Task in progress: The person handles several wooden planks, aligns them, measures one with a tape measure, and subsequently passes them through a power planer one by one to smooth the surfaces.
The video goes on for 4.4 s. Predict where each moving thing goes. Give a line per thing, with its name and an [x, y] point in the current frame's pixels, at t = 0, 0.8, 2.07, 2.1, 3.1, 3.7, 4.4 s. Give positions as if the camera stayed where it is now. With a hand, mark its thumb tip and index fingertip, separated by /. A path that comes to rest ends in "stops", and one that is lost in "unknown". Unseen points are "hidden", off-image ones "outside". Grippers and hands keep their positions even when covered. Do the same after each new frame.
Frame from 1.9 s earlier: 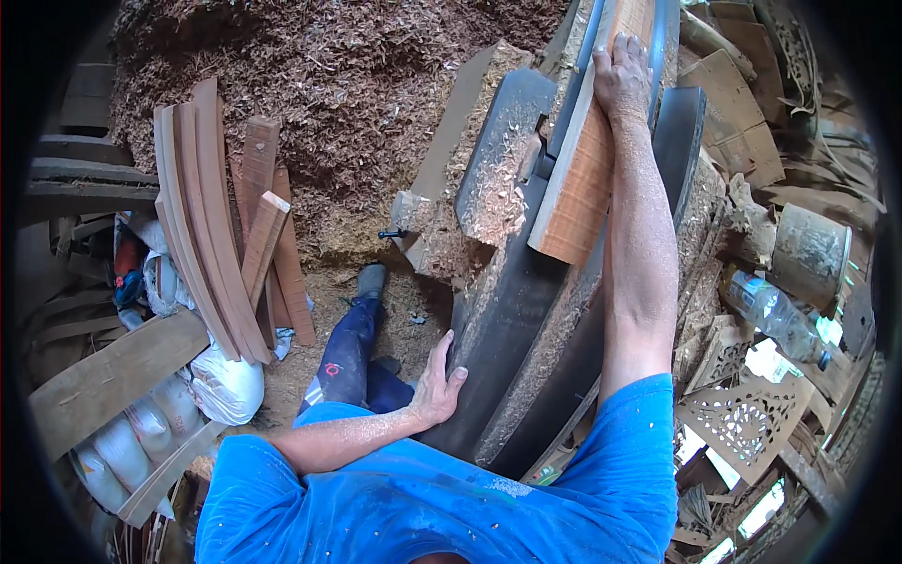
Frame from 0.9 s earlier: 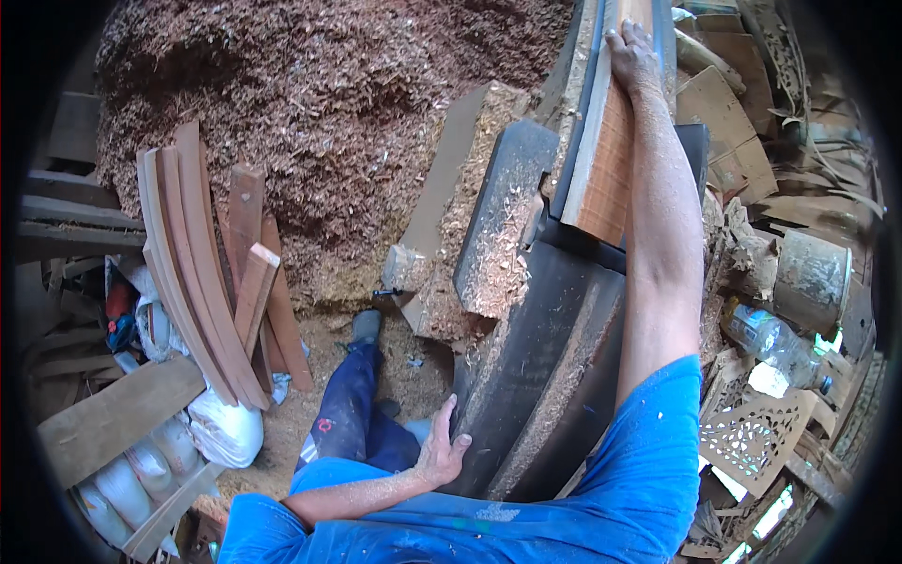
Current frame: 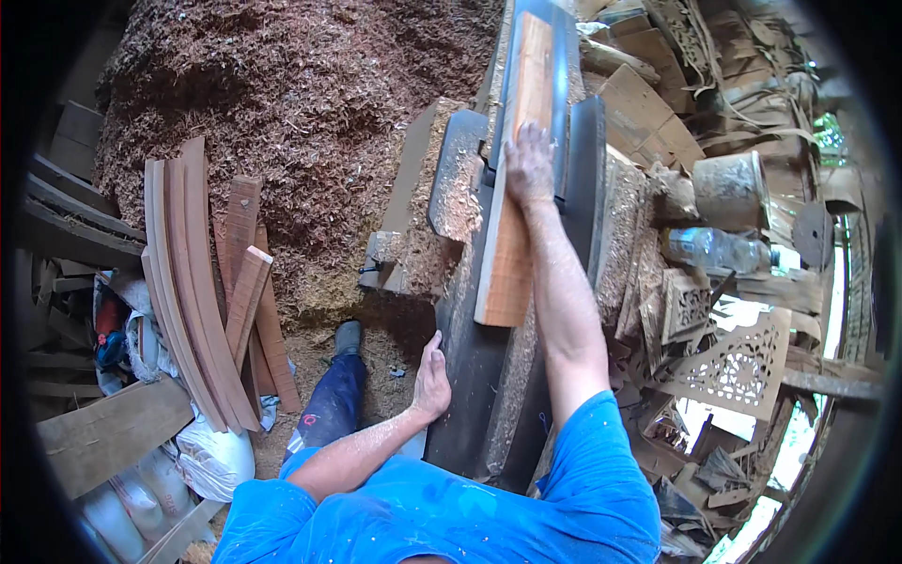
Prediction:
reddish-brown wooden plank: [523, 148] [479, 397] [499, 326] [496, 324] [506, 280] [524, 204] [526, 147]
left hand: [439, 353]/[440, 335] [435, 324]/[437, 310] [450, 327]/[449, 319] [452, 328]/[451, 319] [441, 349]/[439, 333] [441, 349]/[439, 333] [448, 339]/[431, 328]
right hand: [512, 147]/[530, 126] [443, 448]/[468, 422] [474, 361]/[494, 329] [477, 360]/[496, 329] [493, 275]/[515, 245] [506, 194]/[526, 169] [511, 133]/[528, 114]

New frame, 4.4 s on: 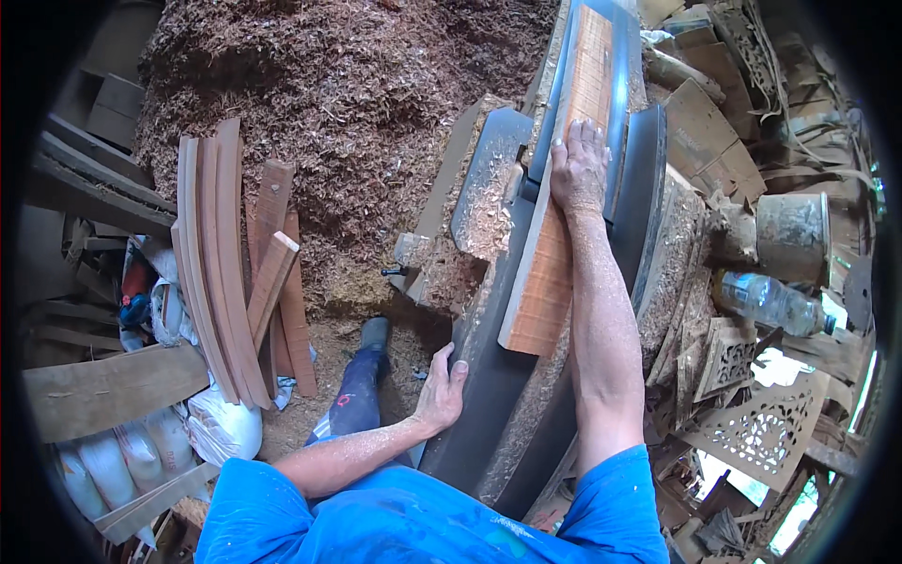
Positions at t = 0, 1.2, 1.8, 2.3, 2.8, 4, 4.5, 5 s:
reddish-brown wooden plank: [574, 158] [612, 115] [596, 94] [598, 77] [642, 203] [462, 465] [480, 420] [492, 384]
left hand: [460, 364]/[448, 346] [474, 379]/[455, 354] [469, 388]/[450, 363] [477, 386]/[453, 359] [473, 367]/[453, 341] [508, 443]/[516, 405] [540, 363]/[547, 317] [550, 338]/[557, 291]
right hand: [558, 141]/[579, 120] [598, 79]/[603, 67] [585, 52]/[594, 42] [589, 52]/[608, 47] [671, 181]/[606, 131] [422, 502]/[445, 490] [434, 462]/[466, 444] unknown

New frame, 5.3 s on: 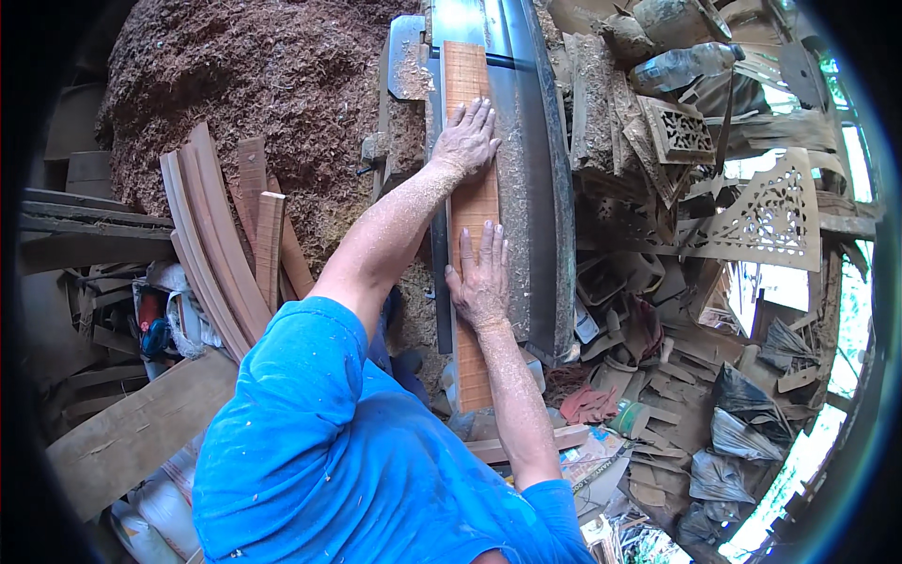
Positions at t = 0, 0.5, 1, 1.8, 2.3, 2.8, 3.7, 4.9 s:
reddish-brown wooden plank: [474, 209] [472, 191] [473, 174] [470, 137] [468, 114] [467, 97] [469, 67] [472, 55]
left hand: [496, 139]/[489, 108] [493, 122]/[487, 93] [493, 105]/[487, 78] [421, 180]/[417, 178] [423, 181]/[418, 178] [429, 183]/[421, 178] unknown

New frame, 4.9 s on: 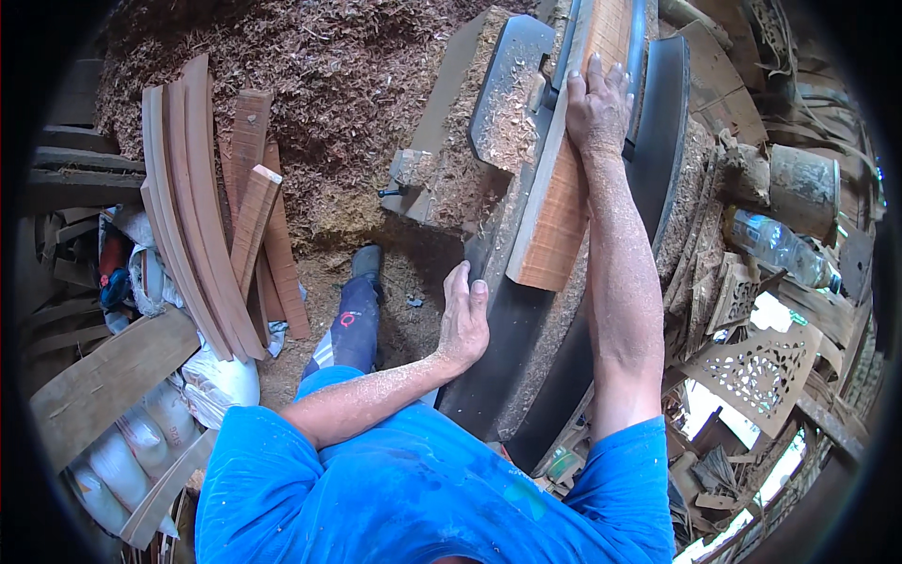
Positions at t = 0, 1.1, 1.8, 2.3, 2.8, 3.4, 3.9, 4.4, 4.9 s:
reddish-brown wooden plank: [588, 110] [588, 91] [601, 70] [604, 49] [605, 12] outside [652, 13] [702, 196] [506, 394]
right hand: [575, 72]/[600, 53] [586, 32]/[602, 18] [593, 15]/[610, 3] [591, 10]/outside outside outside outside [710, 282]/[686, 208] [460, 443]/[486, 433]

